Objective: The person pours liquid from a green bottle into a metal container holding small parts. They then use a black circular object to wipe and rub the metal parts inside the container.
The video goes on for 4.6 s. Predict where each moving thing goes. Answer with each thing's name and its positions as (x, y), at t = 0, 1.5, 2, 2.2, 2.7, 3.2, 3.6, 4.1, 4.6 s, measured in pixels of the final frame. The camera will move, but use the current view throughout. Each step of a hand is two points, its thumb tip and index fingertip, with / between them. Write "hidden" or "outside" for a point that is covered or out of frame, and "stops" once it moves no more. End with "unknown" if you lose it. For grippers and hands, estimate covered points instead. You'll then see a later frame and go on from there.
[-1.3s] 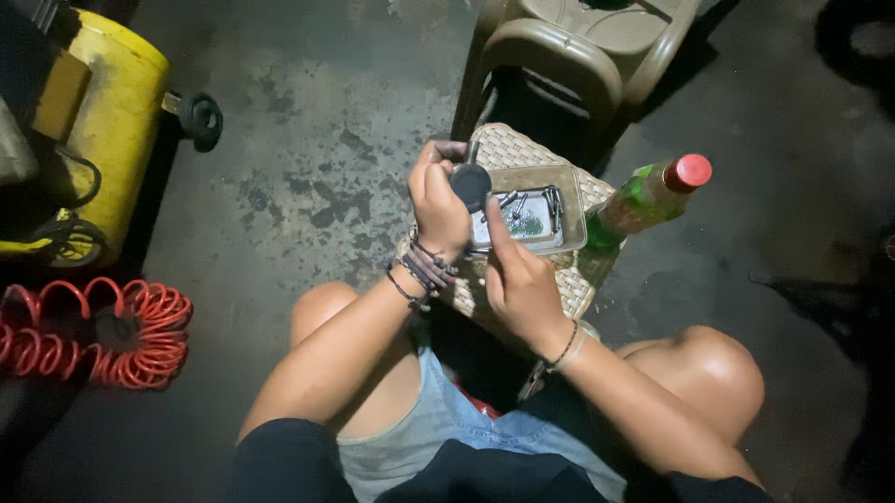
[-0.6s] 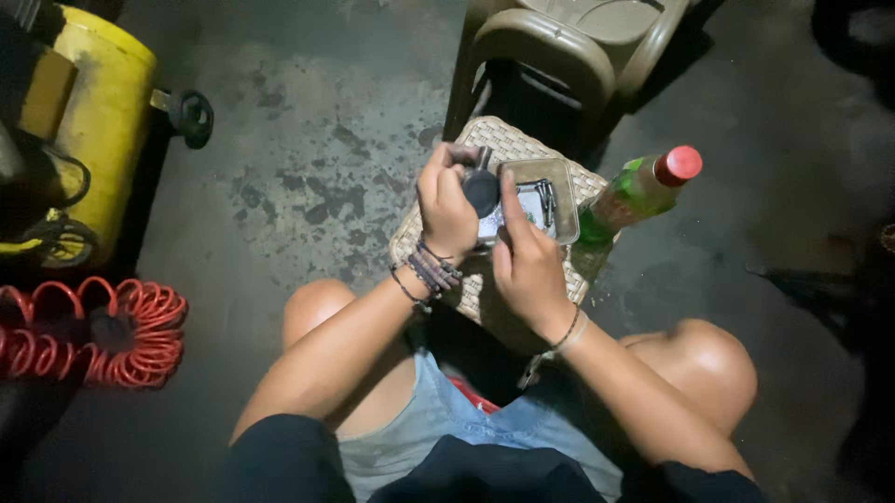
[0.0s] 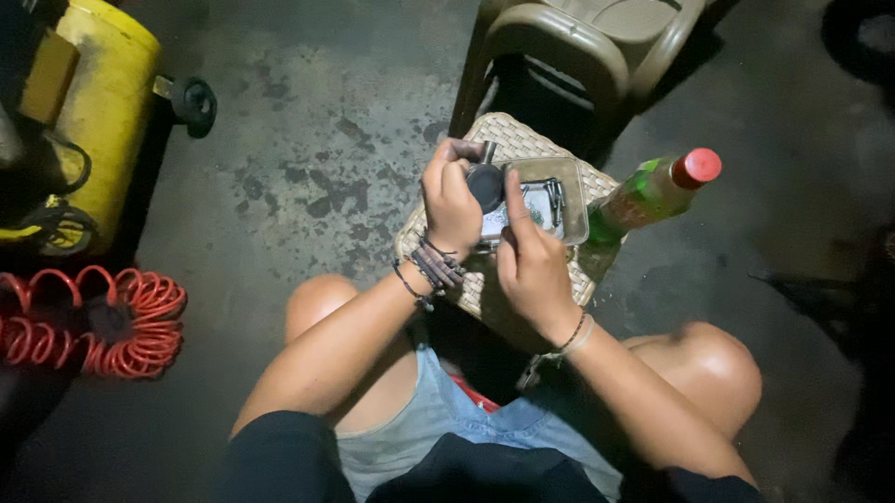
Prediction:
right hand: (512, 238)/(512, 182) (502, 256)/(493, 202) (500, 261)/(491, 204) (509, 247)/(505, 191) (510, 235)/(509, 178) (506, 247)/(501, 194) (510, 245)/(505, 190) (505, 251)/(498, 200) (501, 263)/(494, 209)

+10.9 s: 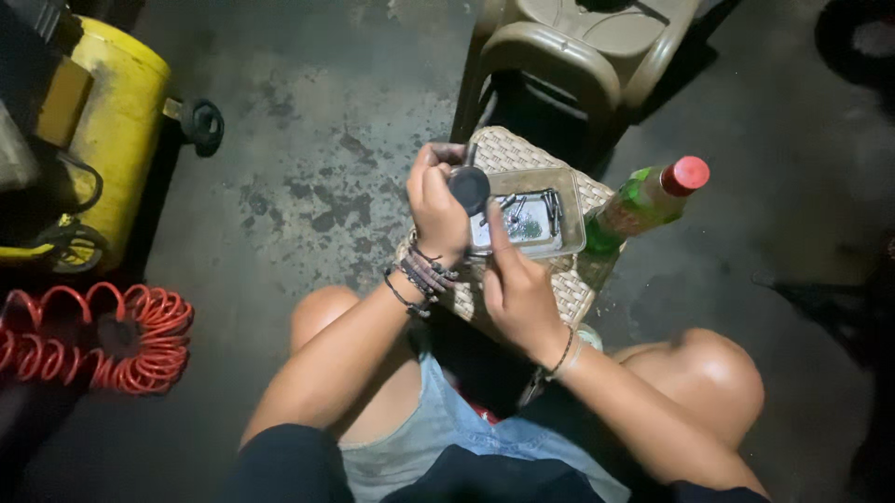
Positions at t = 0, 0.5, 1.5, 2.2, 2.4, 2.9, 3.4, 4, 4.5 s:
black round part with metal tube: (468, 189) (477, 195) (466, 190) (483, 199) (477, 194) (473, 192) (485, 201) stops
left hand: (440, 171)/(464, 157) (449, 176)/(473, 163) (441, 170)/(463, 154) (464, 181)/(484, 168) (451, 176)/(473, 162) (448, 173)/(469, 159) (461, 181)/(481, 169) stops
right hand: (500, 267)/(495, 212) (506, 250)/(506, 196) (496, 270)/(486, 219) (505, 249)/(502, 193) (499, 268)/(492, 214) (500, 267)/(495, 215) (511, 253)/(511, 199) (509, 245)/(510, 195) (501, 248)/(501, 199)

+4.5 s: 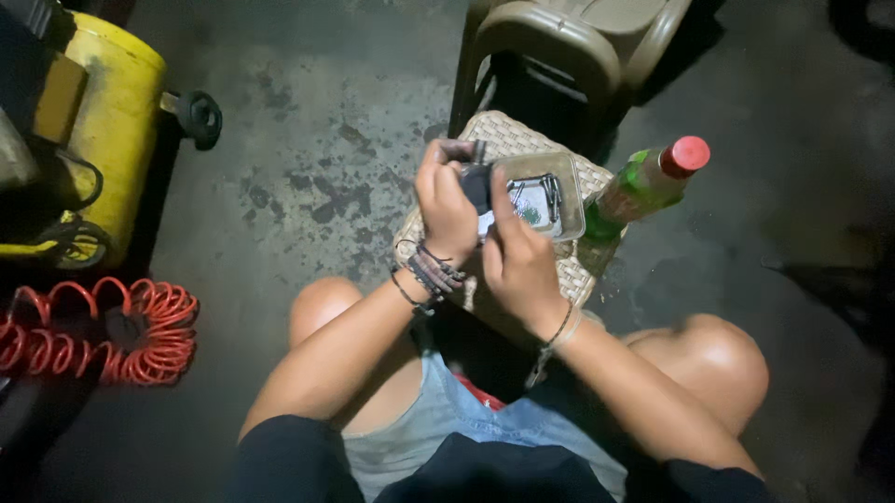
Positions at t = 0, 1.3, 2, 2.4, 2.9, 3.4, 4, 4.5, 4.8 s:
black round part with metal tube: (475, 186) (468, 178) (462, 177) (474, 182) (448, 170) (462, 177) (452, 166) (460, 176) (466, 181)
left hand: (453, 167)/(473, 150) (442, 159)/(462, 143) (433, 160)/(457, 144) (447, 163)/(468, 148) (418, 148)/(445, 134) (434, 159)/(458, 142) (422, 140)/(456, 132) (432, 154)/(456, 141) (442, 159)/(465, 149)
right hand: (499, 234)/(497, 183) (501, 241)/(499, 187) (492, 251)/(485, 200) (503, 230)/(503, 175) (525, 233)/(521, 180) (499, 255)/(487, 205) (517, 248)/(505, 195) (501, 256)/(486, 204) (502, 251)/(487, 200)

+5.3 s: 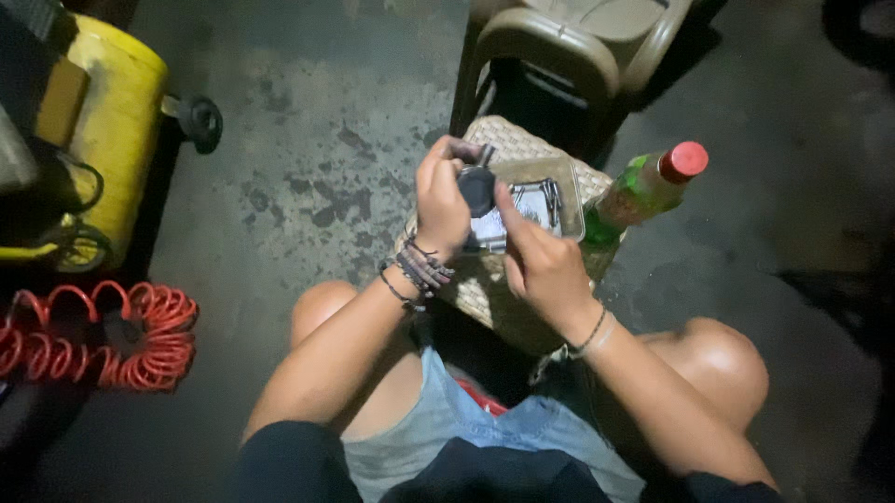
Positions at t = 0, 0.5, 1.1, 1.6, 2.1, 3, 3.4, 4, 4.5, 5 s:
black round part with metal tube: (475, 190) (487, 196) (483, 190) (454, 173) (483, 194) (471, 185) (467, 180) (471, 184) (467, 188) (476, 194)
left hand: (454, 164)/(478, 157) (470, 170)/(493, 165) (463, 166)/(488, 159) (429, 149)/(453, 139) (458, 171)/(482, 162) (446, 161)/(470, 151) (435, 163)/(462, 151) (438, 163)/(467, 153) (442, 163)/(469, 152) (458, 165)/(484, 158)
right hand: (514, 250)/(500, 195) (512, 236)/(492, 188) (513, 240)/(502, 187) (532, 239)/(528, 188) (514, 232)/(510, 177) (503, 241)/(499, 190) (497, 261)/(487, 213) (506, 244)/(501, 194) (533, 224)/(534, 169) (541, 210)/(539, 149)

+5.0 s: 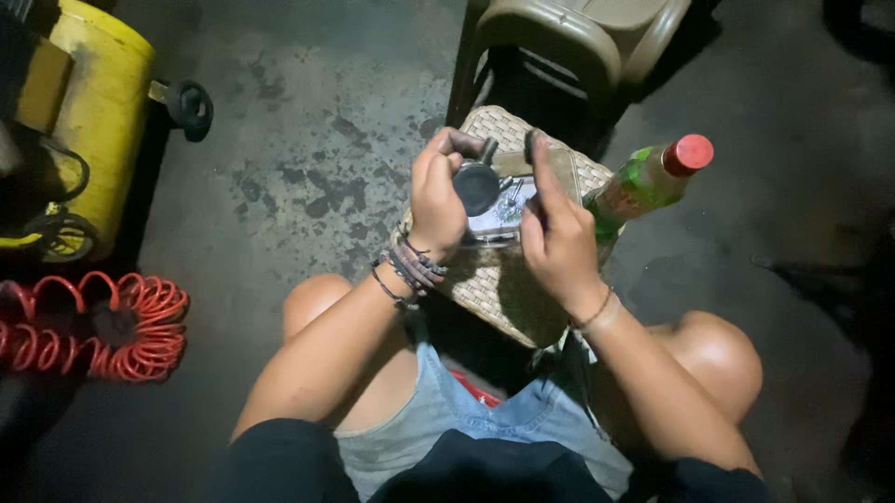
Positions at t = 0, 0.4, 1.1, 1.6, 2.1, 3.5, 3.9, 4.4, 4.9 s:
left hand: (456, 157)/(482, 150) (451, 155)/(478, 153) (468, 152)/(477, 165) (456, 154)/(480, 166) (472, 162)/(492, 175) (464, 161)/(484, 173) (475, 164)/(495, 176) (482, 160)/(479, 165) (463, 157)/(482, 170)
right hand: (540, 204)/(540, 141) (536, 224)/(530, 167) (511, 240)/(480, 207) (531, 232)/(516, 193) (519, 233)/(488, 211) (513, 241)/(486, 213) (512, 232)/(482, 208) (511, 244)/(487, 217) (532, 216)/(502, 188)

